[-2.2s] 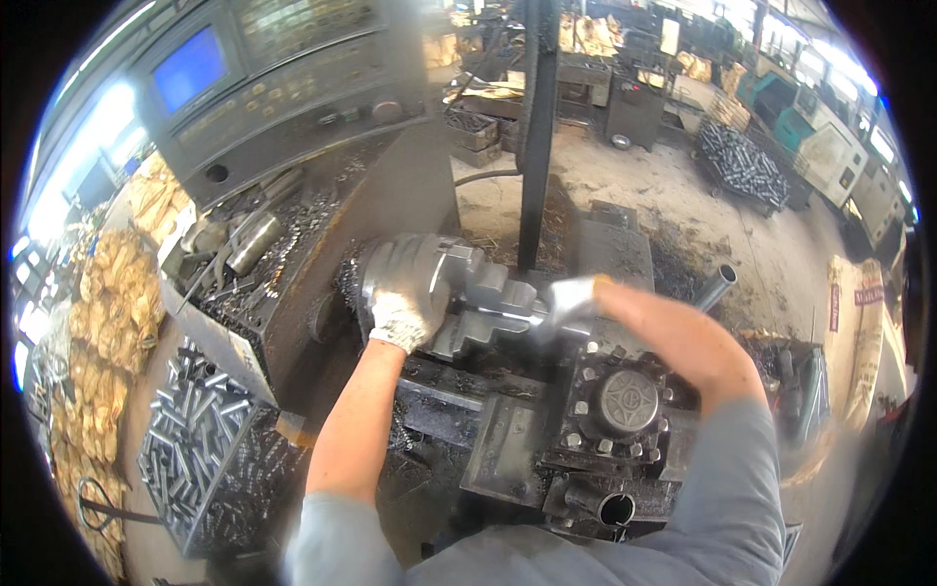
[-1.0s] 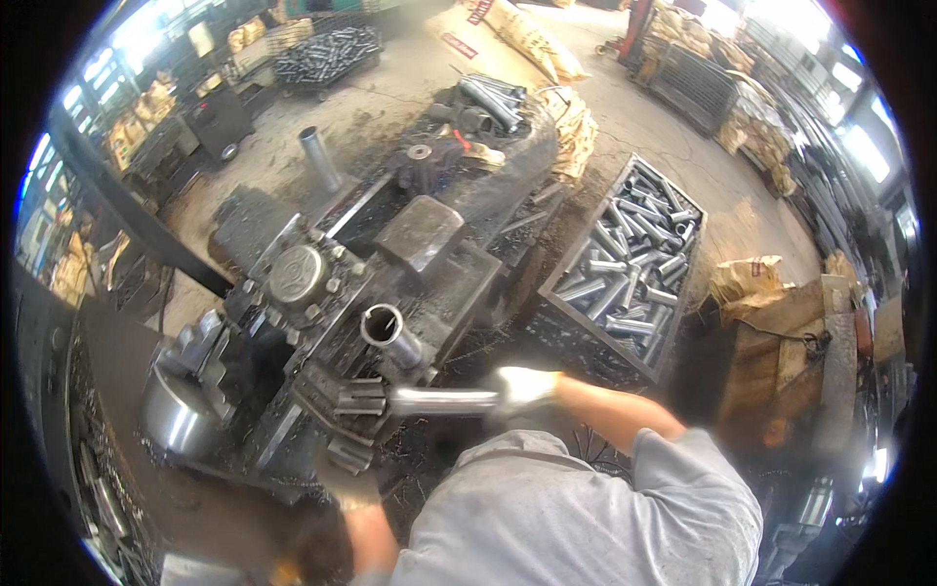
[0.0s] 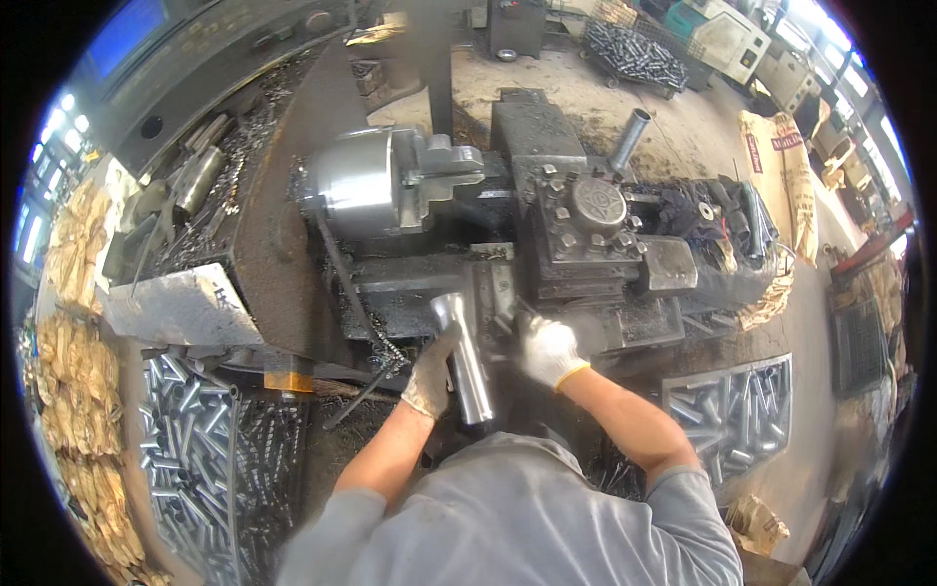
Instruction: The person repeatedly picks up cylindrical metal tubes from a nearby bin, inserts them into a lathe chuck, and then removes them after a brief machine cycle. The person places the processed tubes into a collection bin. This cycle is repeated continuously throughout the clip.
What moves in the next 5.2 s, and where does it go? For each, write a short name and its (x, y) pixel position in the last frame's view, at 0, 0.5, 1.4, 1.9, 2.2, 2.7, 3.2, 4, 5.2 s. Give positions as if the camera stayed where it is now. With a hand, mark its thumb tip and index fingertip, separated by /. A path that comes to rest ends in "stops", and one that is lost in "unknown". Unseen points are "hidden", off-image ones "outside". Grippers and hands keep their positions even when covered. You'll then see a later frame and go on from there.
steel tube: (463, 359) (489, 273) (486, 176) (486, 172) (487, 172) (487, 172) hidden hidden hidden
split steel sleeve half: (499, 290) (489, 274) hidden hidden hidden hidden hidden hidden hidden
left hand: (454, 325)/(474, 331) (459, 257)/(492, 250) (289, 414)/(307, 401) (285, 405)/(292, 403) (267, 328)/(246, 307) (289, 93)/(260, 55) outside outside (266, 580)/outside
right hand: (516, 350)/(522, 316) (471, 307)/(486, 277) (503, 197)/(495, 174) (514, 167)/(507, 133) (590, 241)/(568, 211) (537, 371)/(517, 345) (423, 490)/(412, 481) outside (209, 545)/(201, 540)

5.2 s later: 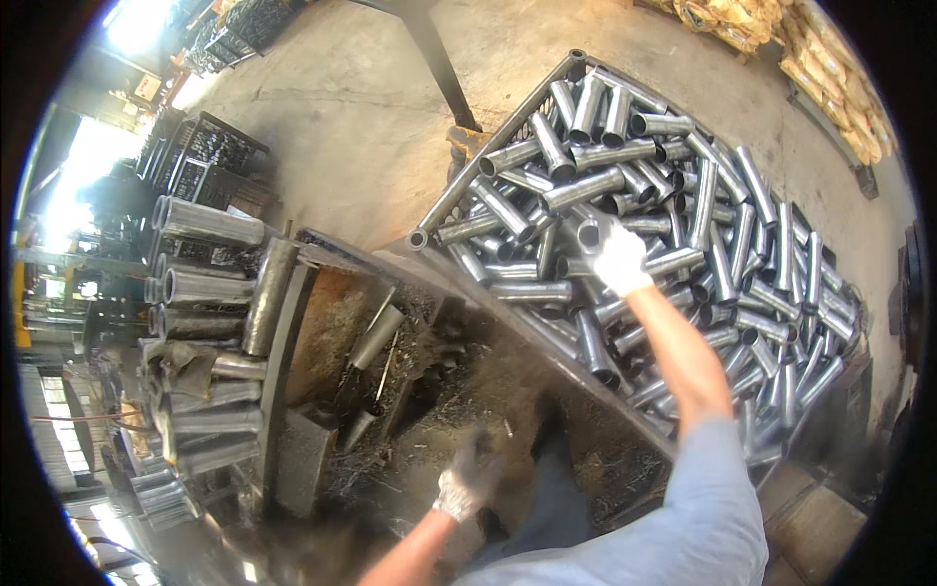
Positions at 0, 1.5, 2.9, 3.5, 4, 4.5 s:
steel tube: hidden (203, 568) (203, 530) outside outside outside
steel tube: (589, 237) outside outside outside outside outside
split steel sleeve half: hidden hidden hidden outside (289, 585) (289, 585)
left hand: (508, 459)/(482, 428) outside (214, 585)/(198, 585) outside outside outside
right hand: (582, 248)/(593, 225) outside (207, 530)/(193, 510) outside outside outside

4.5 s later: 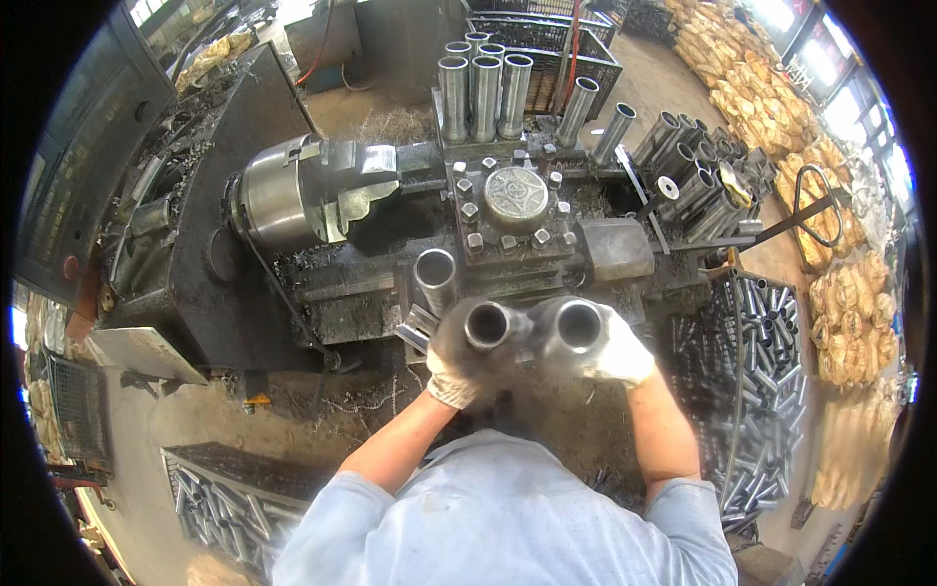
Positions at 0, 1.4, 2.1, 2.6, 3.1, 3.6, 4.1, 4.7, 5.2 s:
steel tube: (577, 331) (540, 312) (540, 312) (540, 312) (540, 312) (538, 308) (409, 552) outside outside
steel tube: (485, 331) (387, 163) (427, 171) (413, 168) (413, 168) (413, 168) hidden hidden hidden
split steel sleeve half: (422, 322) (424, 166) hidden hidden hidden hidden hidden hidden hidden
left hand: (517, 348)/(476, 301) (379, 291)/(366, 274) (252, 429)/(268, 426) (237, 414)/(239, 414) (111, 218)/(89, 202) (441, 463)/(432, 457) (455, 584)/(450, 580) (635, 585)/(629, 578) (678, 578)/(684, 567)
right hand: (553, 362)/(547, 319) (450, 189)/(417, 140) (450, 194)/(455, 172) (521, 143)/(515, 116) (646, 297)/(645, 272) (554, 333)/(554, 287) (429, 538)/(422, 520) outside outside

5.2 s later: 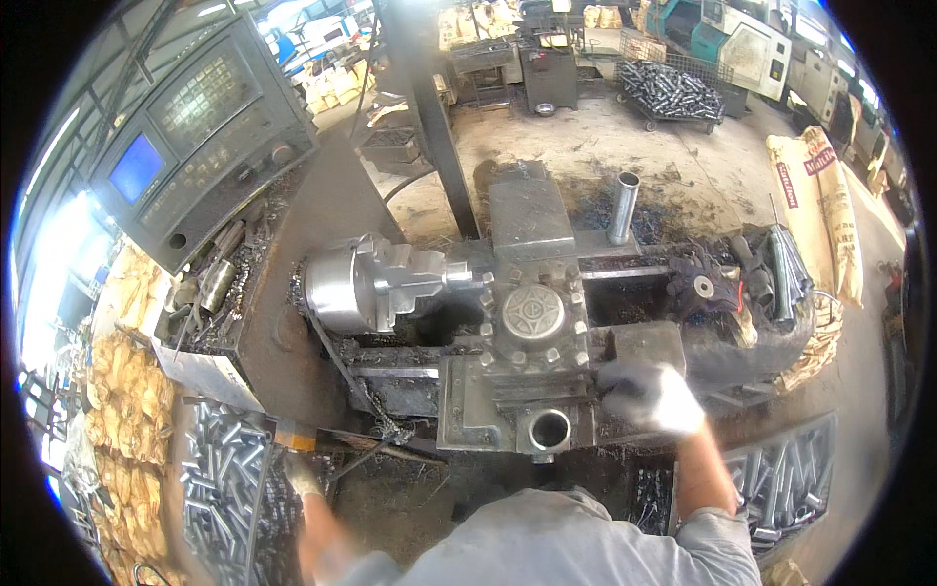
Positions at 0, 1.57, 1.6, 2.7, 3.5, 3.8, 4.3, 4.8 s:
steel tube: (455, 272) (472, 277) (472, 276) (475, 411) hidden hidden hidden hidden
steel tube: (548, 435) (548, 435) (548, 435) (548, 435) (554, 427) (449, 450) (422, 395) (473, 250)
split steel sleeve half: hidden hidden hidden (491, 413) (474, 394) (474, 394) (436, 391) (490, 247)
split steel sleeve half: hidden hidden hidden (464, 439) (442, 444) (435, 459) (423, 397) hidden
left hand: (296, 454)/(292, 454) (366, 279)/(343, 250) (366, 278)/(343, 250) (457, 418)/(474, 410) (416, 405)/(453, 419) (424, 418)/(453, 425) (386, 373)/(417, 366) (376, 417)/(391, 407)
right hand: (603, 403)/(602, 374) (484, 301)/(487, 289) (482, 298)/(484, 289) (478, 465)/(489, 449) (577, 452)/(605, 406) (474, 467)/(477, 428) (431, 422)/(458, 403) (507, 252)/(495, 231)

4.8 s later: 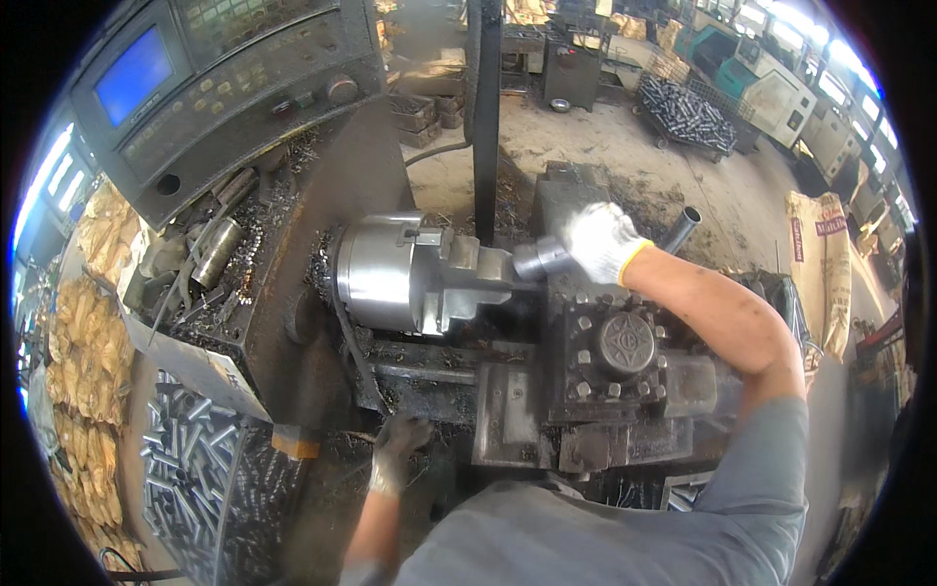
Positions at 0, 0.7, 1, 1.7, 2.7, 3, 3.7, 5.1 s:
steel tube: (548, 256) (526, 276) (528, 278) (523, 279) hidden hidden hidden hidden
left hand: (399, 426)/(411, 411) (287, 460)/(298, 458) (292, 453)/(299, 448) (307, 152)/(284, 102) outside outside outside outside
right hand: (580, 265)/(568, 239) (549, 302)/(550, 278) (539, 280)/(531, 238) (539, 480)/(532, 457) outside outside unknown

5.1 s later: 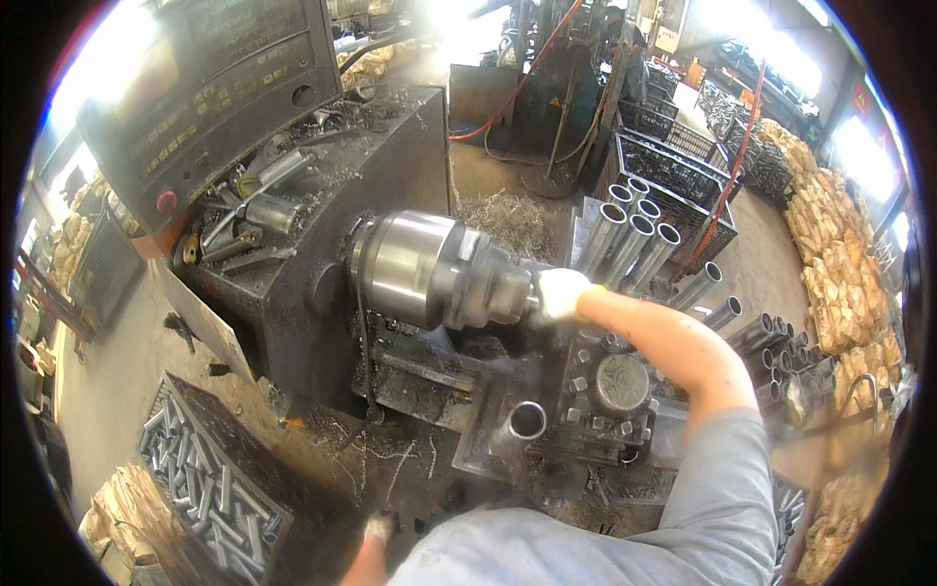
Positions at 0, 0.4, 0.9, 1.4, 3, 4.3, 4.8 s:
steel tube: (521, 426) (521, 426) (521, 426) (521, 426) (525, 336) (537, 302) (537, 302)
steel tube: (529, 294) (540, 298) (449, 435) (498, 473) (583, 481) stops
split steel sleeve half: hidden hidden (486, 428) (480, 435) (548, 337) hidden hidden
split steel sleeve half: hidden hidden (468, 455) (442, 472) hidden hidden hidden
left hand: (395, 508)/(398, 516) (387, 504)/(387, 510) (447, 453)/(453, 425) (427, 436)/(457, 446) (462, 366)/(469, 351) (270, 419)/(269, 420) (234, 184)/(213, 156)
right hand: (539, 324)/(538, 297) (562, 327)/(578, 314) (494, 465)/(498, 408) (485, 513)/(498, 487) (559, 379)/(561, 298) (642, 327)/(646, 295) (655, 499)/(666, 478)

